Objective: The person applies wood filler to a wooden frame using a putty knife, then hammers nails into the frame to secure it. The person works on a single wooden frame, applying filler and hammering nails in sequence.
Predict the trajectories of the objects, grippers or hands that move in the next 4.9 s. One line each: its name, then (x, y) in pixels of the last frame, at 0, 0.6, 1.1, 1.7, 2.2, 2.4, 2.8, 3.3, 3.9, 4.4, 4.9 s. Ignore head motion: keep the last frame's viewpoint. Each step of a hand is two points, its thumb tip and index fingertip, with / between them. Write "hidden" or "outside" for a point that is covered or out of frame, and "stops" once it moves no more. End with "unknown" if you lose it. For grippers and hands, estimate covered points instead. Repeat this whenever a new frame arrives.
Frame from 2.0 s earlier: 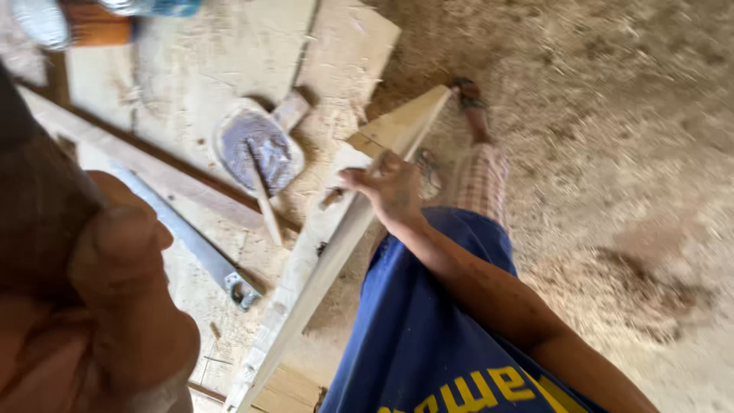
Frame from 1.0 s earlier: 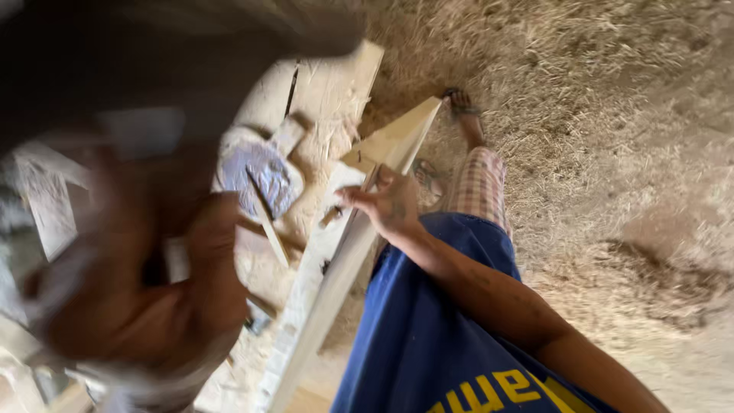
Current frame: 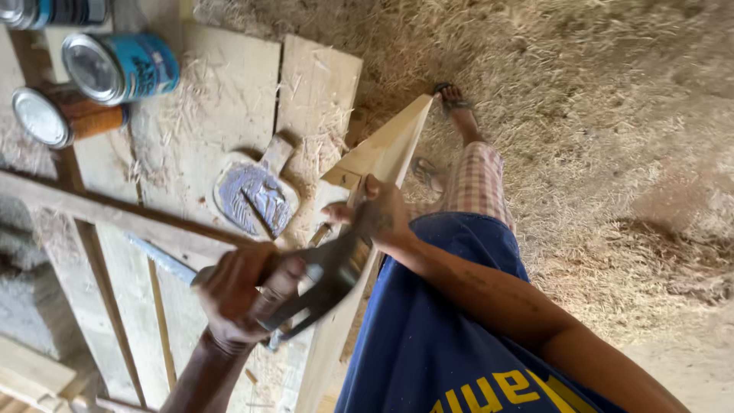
claw hammer: (307, 285) (248, 184) (86, 201) (275, 174) (195, 266) (235, 366) (290, 351) (237, 377) (259, 390) (285, 333) outside
left hand: (295, 263)/(285, 242) (265, 223)/(237, 196) (278, 244)/(274, 218) (284, 221)/(270, 190) (258, 295)/(226, 274) (277, 377)/(268, 385) (317, 354)/(302, 341) (298, 386)/(295, 390) (306, 379)/(310, 379) (319, 352)/(312, 352) outside
right hand: (353, 208)/(356, 200) (331, 205)/(345, 192) (336, 202)/(345, 187) (333, 197)/(345, 187) (334, 202)/(341, 187) (342, 192)/(361, 174) (342, 197)/(358, 179) (342, 192)/(376, 155) (344, 197)/(373, 149) (347, 192)/(381, 153) (351, 189)/(380, 147)

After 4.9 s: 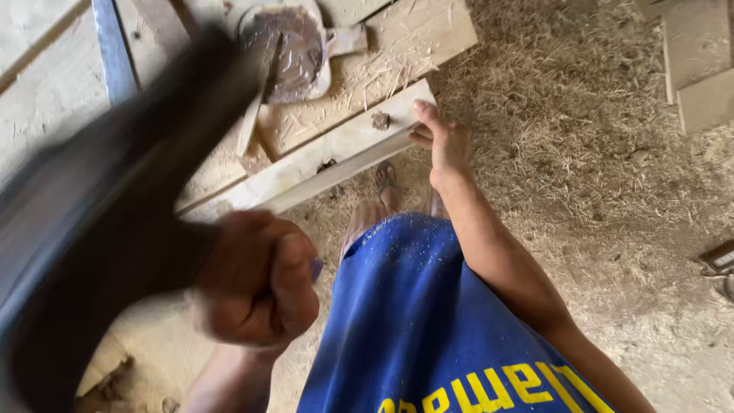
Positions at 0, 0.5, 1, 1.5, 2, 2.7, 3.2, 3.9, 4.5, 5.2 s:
claw hammer: (109, 218) (260, 192) (338, 156) (246, 200) (271, 185) (243, 120) (165, 110) (178, 113) stops
flat wooden spreading stick: (258, 101) (258, 101) (258, 101) (258, 101) (258, 101) (258, 101) (258, 101) (207, 79) (157, 241) (273, 307)
left hand: (307, 232)/(298, 228) (331, 213)/(327, 208) (349, 196)/(332, 196) (328, 214)/(306, 191) (329, 207)/(315, 202) (229, 168)/(223, 157) (177, 103)/(176, 104) (198, 102)/(214, 86) (201, 248)/(174, 230) (316, 320)/(292, 313)
right hand: (423, 107)/(451, 102) (422, 110)/(449, 105) (423, 108)/(434, 108) (423, 105)/(451, 100) (423, 103)/(454, 105) (423, 107)/(419, 111) (409, 108)/(416, 105) (404, 103)/(416, 101) (471, 20)/(475, 17) (348, 56)/(344, 25)

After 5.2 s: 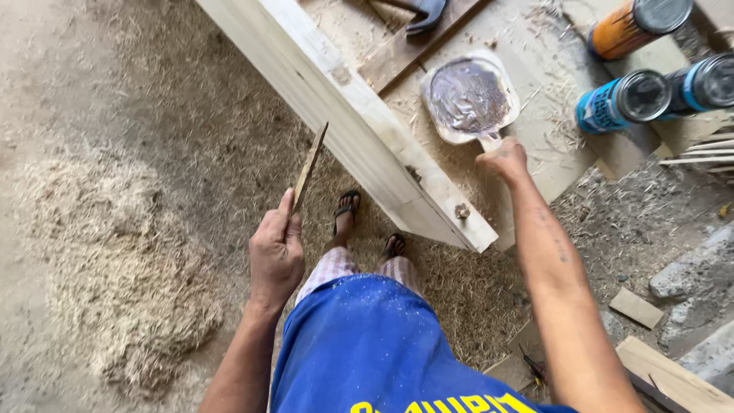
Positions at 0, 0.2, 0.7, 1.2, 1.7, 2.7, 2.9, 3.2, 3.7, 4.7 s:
flat wooden spreading stick: (306, 174) (299, 153) (316, 124) (345, 159) (316, 129) (318, 127) (331, 173) (311, 126) (328, 166) (216, 135)
white plastic scoop of brown filler: (469, 100) (475, 91) (410, 106) (389, 105) (385, 110) stops
left hand: (297, 215)/(291, 188) (293, 199)/(289, 171) (305, 160)/(310, 145) (329, 177)/(331, 161) (320, 166)/(307, 138) (325, 156)/(315, 142) (329, 193)/(324, 179) (314, 163)/(299, 139) (331, 200)/(315, 175) (228, 136)/(234, 136)
right hand: (479, 160)/(500, 151) (498, 158)/(507, 156) (426, 176)/(444, 159) (409, 173)/(423, 156) (398, 180)/(422, 156) (395, 184)/(420, 161) (394, 184)/(416, 161) (394, 183)/(414, 158) (393, 180)/(411, 154) (397, 182)/(418, 157)

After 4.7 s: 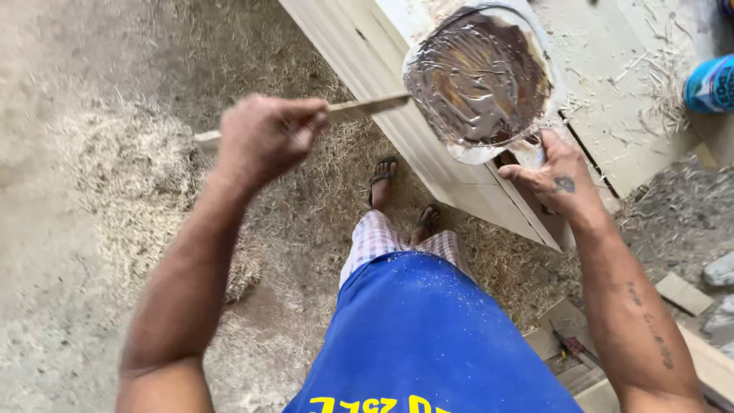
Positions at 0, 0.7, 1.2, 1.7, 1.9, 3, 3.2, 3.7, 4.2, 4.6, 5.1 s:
flat wooden spreading stick: (315, 117) (361, 109) (359, 126) (377, 108) (399, 82) (398, 169) (407, 88) (398, 109) (407, 135) (380, 148) (377, 161)
left hand: (322, 116)/(326, 115) (365, 102)/(369, 101) (338, 136)/(364, 115) (363, 152)/(359, 116) (403, 124)/(386, 95) (397, 181)/(383, 164) (405, 132)/(392, 119) (394, 147)/(384, 128) (408, 168)/(392, 148) (383, 171)/(369, 155) (358, 187)/(363, 169)
right hand: (499, 173)/(524, 144) (501, 175)/(531, 156) (503, 174)/(532, 159) (495, 174)/(521, 143) (492, 174)/(521, 146) (493, 174)/(519, 145) (492, 172)/(516, 141) (490, 171)/(510, 136) (493, 174)/(519, 143) (491, 175)/(517, 142) (494, 171)/(519, 133)

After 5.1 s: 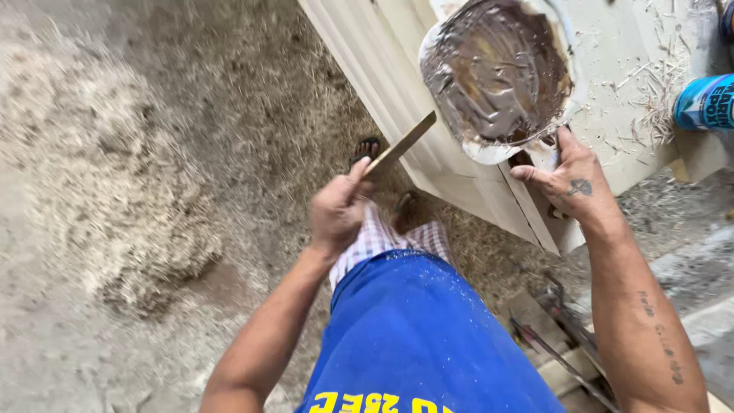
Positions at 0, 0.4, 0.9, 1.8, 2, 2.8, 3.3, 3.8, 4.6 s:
flat wooden spreading stick: (390, 155) (329, 84) (355, 107) (368, 115) (370, 135) (389, 133) (392, 154) (418, 149) (361, 166)
white plastic scoop of brown filler: (500, 76) (508, 81) (503, 90) (503, 94) (511, 91) (504, 87) (499, 88) (497, 95) (632, 108)
left hand: (365, 183)/(374, 163) (336, 81)/(333, 75) (372, 108)/(363, 100) (344, 131)/(368, 109) (352, 151)/(370, 128) (366, 168)/(375, 147) (374, 190)/(380, 153) (414, 176)/(410, 151) (366, 191)/(369, 169)
right hand: (511, 176)/(538, 138) (518, 180)/(542, 148) (515, 178)/(544, 158) (517, 180)/(542, 156) (517, 181)/(542, 150) (515, 179)/(540, 145) (513, 177)/(540, 145) (510, 180)/(540, 157) (603, 163)/(641, 131)

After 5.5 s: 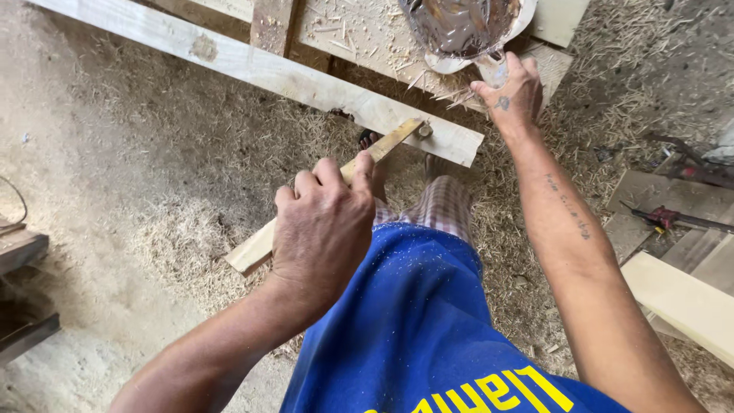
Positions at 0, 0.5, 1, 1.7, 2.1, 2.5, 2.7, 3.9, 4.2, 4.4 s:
flat wooden spreading stick: (338, 184) (329, 183) (293, 121) (337, 117) (352, 156) (337, 181) (325, 178) (316, 105) (315, 125) (315, 115)
white plastic scoop of brown filler: (468, 23) (465, 21) (461, 30) (580, 47) (581, 86) (573, 93) (620, 93) (619, 69) (613, 77) (617, 78)
left hand: (355, 185)/(351, 154) (328, 187)/(339, 172) (310, 113)/(327, 115) (331, 132)/(359, 94) (341, 175)/(379, 132) (326, 198)/(357, 160) (313, 191)/(331, 174) (336, 103)/(343, 100) (327, 119)/(332, 114) (324, 107)/(337, 108)
right hand: (471, 89)/(507, 55) (470, 90)/(507, 55) (480, 91)/(509, 61) (537, 174)/(551, 171) (535, 212)/(563, 209) (535, 217)/(558, 206) (566, 211)/(592, 226) (578, 187)/(601, 179) (575, 191)/(598, 175) (577, 191)/(599, 173)

